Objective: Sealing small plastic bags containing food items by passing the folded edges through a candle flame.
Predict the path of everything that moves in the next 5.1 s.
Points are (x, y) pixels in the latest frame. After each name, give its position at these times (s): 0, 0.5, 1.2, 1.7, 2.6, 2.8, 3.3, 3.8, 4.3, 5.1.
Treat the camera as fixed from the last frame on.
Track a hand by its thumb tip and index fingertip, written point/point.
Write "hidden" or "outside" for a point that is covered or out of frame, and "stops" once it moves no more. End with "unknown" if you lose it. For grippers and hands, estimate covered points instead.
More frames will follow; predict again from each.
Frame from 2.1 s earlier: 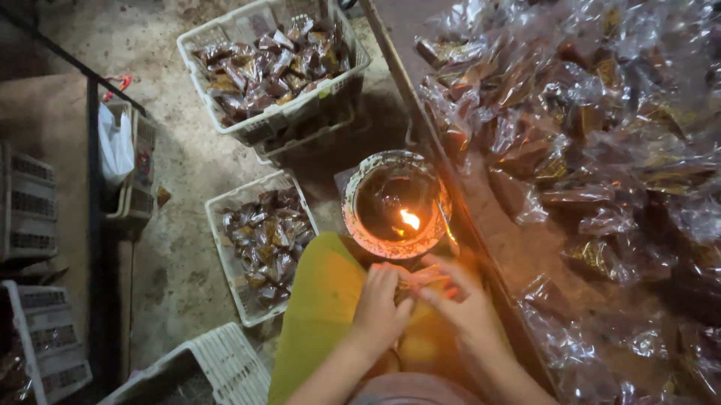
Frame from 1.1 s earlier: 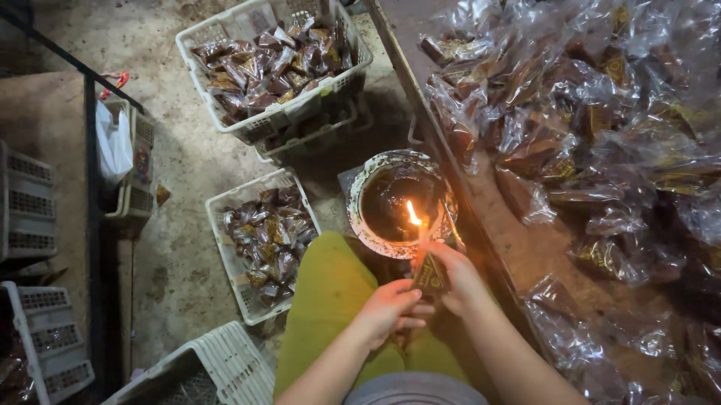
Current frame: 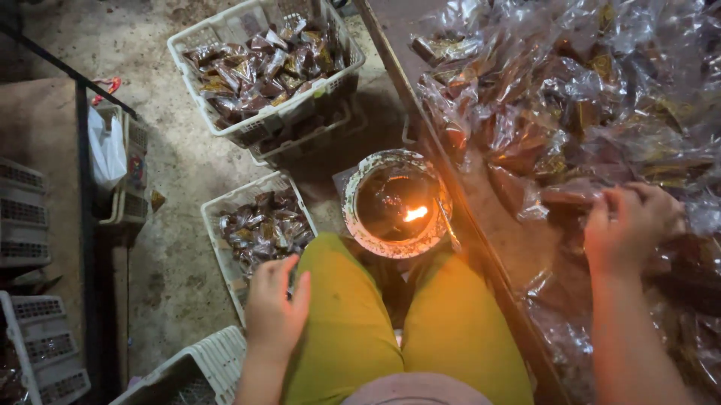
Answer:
clear plastic bag of brown food: (577, 196) (437, 286) (462, 328) (428, 317) (404, 254) (404, 252) (399, 279) (309, 256) hidden hidden
clear plastic bag of brown food: (517, 192) (517, 192) (517, 192) (517, 192) (517, 192) (517, 192) (517, 192) (517, 192) (481, 248) (430, 335)
left hand: (306, 278)/(294, 258) (426, 311)/(404, 260) (435, 324)/(434, 323) (405, 320)/(400, 323) (407, 264)/(407, 269) (408, 257)/(406, 267) (379, 285)/(381, 238) (324, 270)/(315, 238) (389, 302)/(375, 253) (403, 303)/(393, 322)
right hand: (604, 198)/(607, 198) (488, 287)/(487, 282) (491, 263)/(485, 264) (451, 319)/(450, 317) (461, 272)/(464, 266) (454, 270)/(445, 266) (427, 294)/(421, 296) (485, 243)/(491, 230) (501, 252)/(494, 249) (455, 302)/(446, 266)

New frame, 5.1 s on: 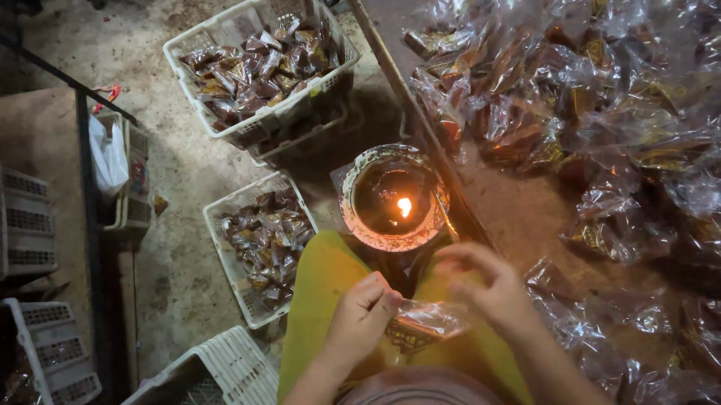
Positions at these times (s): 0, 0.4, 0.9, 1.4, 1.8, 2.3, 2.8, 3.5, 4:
clear plastic bag of brown food: (424, 323) (412, 298) (410, 280) (419, 248) (402, 265) hidden hidden hidden hidden
clear plastic bag of brown food: (549, 283) (549, 283) (549, 283) (549, 283) (549, 283) (543, 274) (460, 295) (434, 308) (413, 285)
left hand: (398, 293)/(390, 313) (430, 333)/(419, 267) (428, 315)/(423, 292) (407, 273)/(413, 261) (395, 278)/(391, 257) (281, 271)/(289, 253) (424, 315)/(425, 274) (418, 333)/(413, 326) (428, 320)/(436, 280)
right hand: (451, 291)/(441, 257) (434, 301)/(423, 300) (419, 281)/(414, 284) (420, 229)/(427, 228) (418, 266)/(430, 252) (552, 286)/(562, 253) (535, 296)/(482, 243) (460, 325)/(453, 281) (450, 292)/(432, 289)

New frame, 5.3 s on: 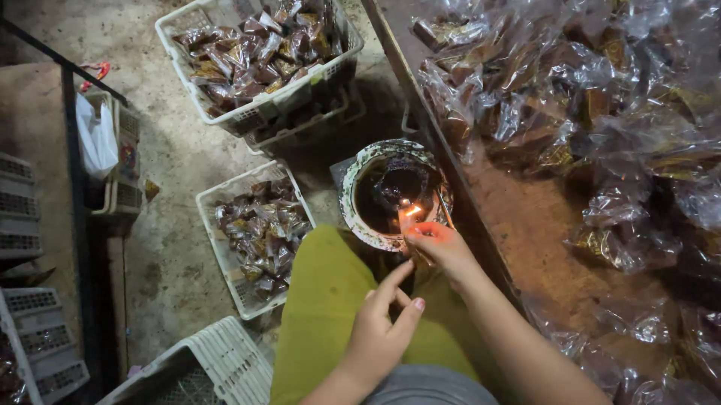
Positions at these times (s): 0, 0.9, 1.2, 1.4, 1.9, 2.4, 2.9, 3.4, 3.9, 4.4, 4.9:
clear plastic bag of brown food: (416, 242) (425, 318) (333, 286) (253, 248) hidden hidden hidden hidden hidden hidden hidden
clear plastic bag of brown food: (607, 246) (607, 246) (607, 246) (591, 246) (446, 301) (456, 315) (421, 301) (403, 248) (425, 290) (342, 271) hidden
clear plastic bag of brown food: (614, 206) (614, 206) (614, 206) (614, 206) (614, 206) (614, 206) (614, 206) (614, 206) (614, 206) (614, 206) (545, 239)
left hand: (418, 307)/(412, 267) (406, 324)/(430, 285) (352, 298)/(332, 257) (279, 287)/(275, 271) (416, 323)/(416, 284) (412, 329)/(414, 331) (393, 304)/(394, 285) (403, 262)/(405, 263) (423, 304)/(420, 284) (357, 278)/(337, 242) (384, 283)/(391, 265)
right hand: (415, 239)/(408, 234) (421, 321)/(421, 277) (530, 244)/(536, 237) (567, 260)/(598, 250) (454, 322)/(467, 246) (478, 305)/(485, 280) (448, 296)/(463, 304) (479, 268)/(477, 253) (438, 272)/(432, 281) (508, 240)/(507, 239) (568, 232)/(562, 225)

